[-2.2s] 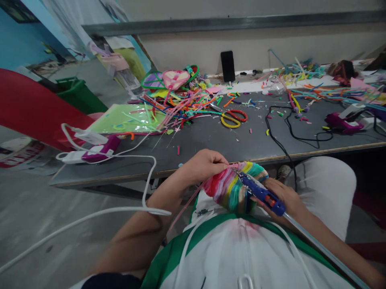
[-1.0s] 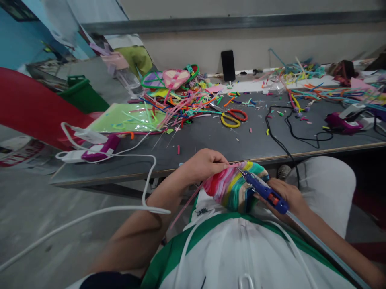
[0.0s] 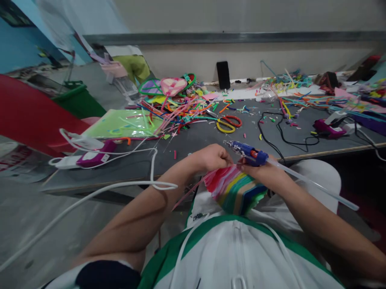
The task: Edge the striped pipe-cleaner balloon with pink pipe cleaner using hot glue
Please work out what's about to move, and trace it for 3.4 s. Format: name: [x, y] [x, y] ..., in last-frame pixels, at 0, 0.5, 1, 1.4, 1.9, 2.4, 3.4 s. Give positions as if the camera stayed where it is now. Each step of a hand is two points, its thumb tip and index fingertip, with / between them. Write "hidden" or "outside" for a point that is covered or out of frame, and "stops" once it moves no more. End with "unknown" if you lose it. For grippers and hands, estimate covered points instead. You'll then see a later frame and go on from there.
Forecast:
striped pipe-cleaner balloon: [235, 190] [235, 190] [235, 189] [234, 189] [235, 189] [233, 189] [227, 165]
long pink pipe cleaner: [189, 192] [191, 193] [192, 192] [189, 197] [192, 196] [189, 198] [190, 168]
blue hot glue gun: [249, 153] [251, 155] [255, 154] [279, 166] [276, 171] [274, 172] [276, 161]
left hand: [229, 167]/[232, 169] [233, 168]/[234, 171] [230, 167]/[231, 170] [230, 167]/[231, 170] [230, 168]/[231, 171] [229, 167]/[230, 171] [217, 147]/[218, 150]
right hand: [241, 166]/[242, 161] [246, 168]/[245, 165] [247, 163]/[247, 159] [263, 172]/[263, 172] [267, 183]/[264, 186] [267, 185]/[265, 189] [263, 168]/[262, 167]

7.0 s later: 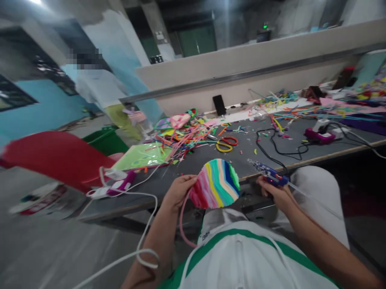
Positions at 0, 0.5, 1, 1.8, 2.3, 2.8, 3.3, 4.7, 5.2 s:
striped pipe-cleaner balloon: [215, 184] [215, 184] [215, 183] [214, 184] [219, 187] [218, 176] [225, 167] [241, 167] [242, 175]
long pink pipe cleaner: [181, 217] [183, 216] [183, 215] [182, 215] [184, 211] [194, 194] [192, 177] [207, 163] [226, 155]
blue hot glue gun: hidden [272, 178] [273, 179] [270, 176] [260, 140] [255, 140] stops
left hand: [200, 178]/[202, 177] [201, 179]/[202, 177] [201, 179]/[202, 177] [202, 180]/[203, 177] [204, 175]/[206, 178] [207, 162]/[208, 165] [216, 152]/[216, 156] [207, 143]/[209, 142] [219, 158]/[226, 156]

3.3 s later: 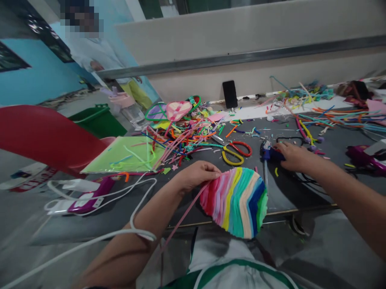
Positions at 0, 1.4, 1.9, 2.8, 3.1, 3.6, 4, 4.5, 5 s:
striped pipe-cleaner balloon: [235, 201] [260, 209] [264, 227] [260, 234] [261, 236] stops
long pink pipe cleaner: [185, 215] [208, 192] [240, 184] [188, 188] [247, 195] [248, 199] [247, 200] [243, 198] [242, 198]
left hand: [223, 176]/[223, 178] [212, 167]/[216, 164] [229, 191]/[238, 185] [224, 187]/[236, 193] [237, 195]/[243, 196] [240, 198]/[245, 201] [240, 200]/[245, 202] [239, 198]/[242, 197] [239, 200]/[239, 199]
right hand: [283, 159]/[274, 147] [257, 180]/[259, 181] [258, 194]/[258, 193] [253, 203]/[253, 201] [252, 203]/[253, 201] [253, 205]/[251, 204] [252, 206]/[252, 205] [255, 205]/[255, 204] [253, 205]/[251, 204]

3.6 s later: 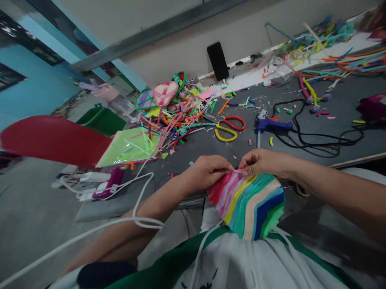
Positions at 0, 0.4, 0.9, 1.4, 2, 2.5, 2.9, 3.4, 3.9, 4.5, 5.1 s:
striped pipe-cleaner balloon: [247, 204] [247, 205] [248, 203] [247, 204] [225, 177] [222, 159] [211, 194] [216, 197] [216, 199] [202, 188] [232, 176]
long pink pipe cleaner: [236, 171] [236, 172] [232, 171] [231, 171] [187, 161] [176, 201] [171, 157] [170, 166] [170, 173] [165, 138] [152, 225]
left hand: [228, 171]/[235, 173] [229, 173]/[235, 174] [227, 172]/[232, 170] [227, 173]/[230, 172] [207, 158]/[205, 162] [178, 162]/[183, 160] [168, 167]/[179, 159] [210, 162]/[221, 157] [212, 164]/[217, 158] [162, 149]/[174, 135] [192, 182]/[201, 172]
right hand: [240, 176]/[240, 175] [240, 177]/[241, 176] [243, 176]/[244, 175] [241, 176]/[240, 175] [252, 130]/[236, 137] [246, 142]/[242, 134] [208, 162]/[218, 157] [215, 169]/[219, 164] [218, 163]/[223, 163] [220, 178]/[217, 170] [254, 195]/[252, 181]

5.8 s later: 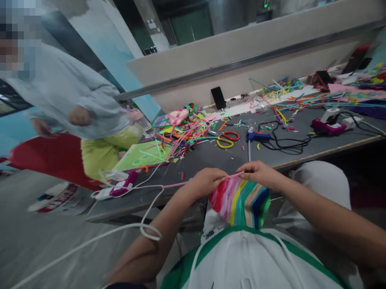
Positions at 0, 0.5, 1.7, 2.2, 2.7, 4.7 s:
long pink pipe cleaner: [189, 183] [194, 181] [216, 183] [182, 194] [182, 193] [180, 189]
left hand: [224, 179]/[232, 180] [225, 187]/[232, 179] [216, 179]/[220, 177] [228, 181]/[231, 183] [228, 181]/[231, 182] [234, 177]/[233, 179]

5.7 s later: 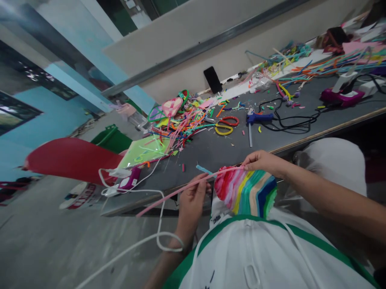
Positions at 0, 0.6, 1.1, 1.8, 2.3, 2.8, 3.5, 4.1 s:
long pink pipe cleaner: [188, 186] [196, 180] [198, 186] [188, 172] [198, 201] [200, 203] [194, 200] [189, 185]
left hand: [204, 183]/[205, 174] [212, 176]/[206, 168] [214, 177]/[208, 170] [203, 174]/[202, 168] [233, 171]/[236, 169] [230, 173]/[232, 175] [231, 171]/[232, 174] [198, 183]/[197, 185]

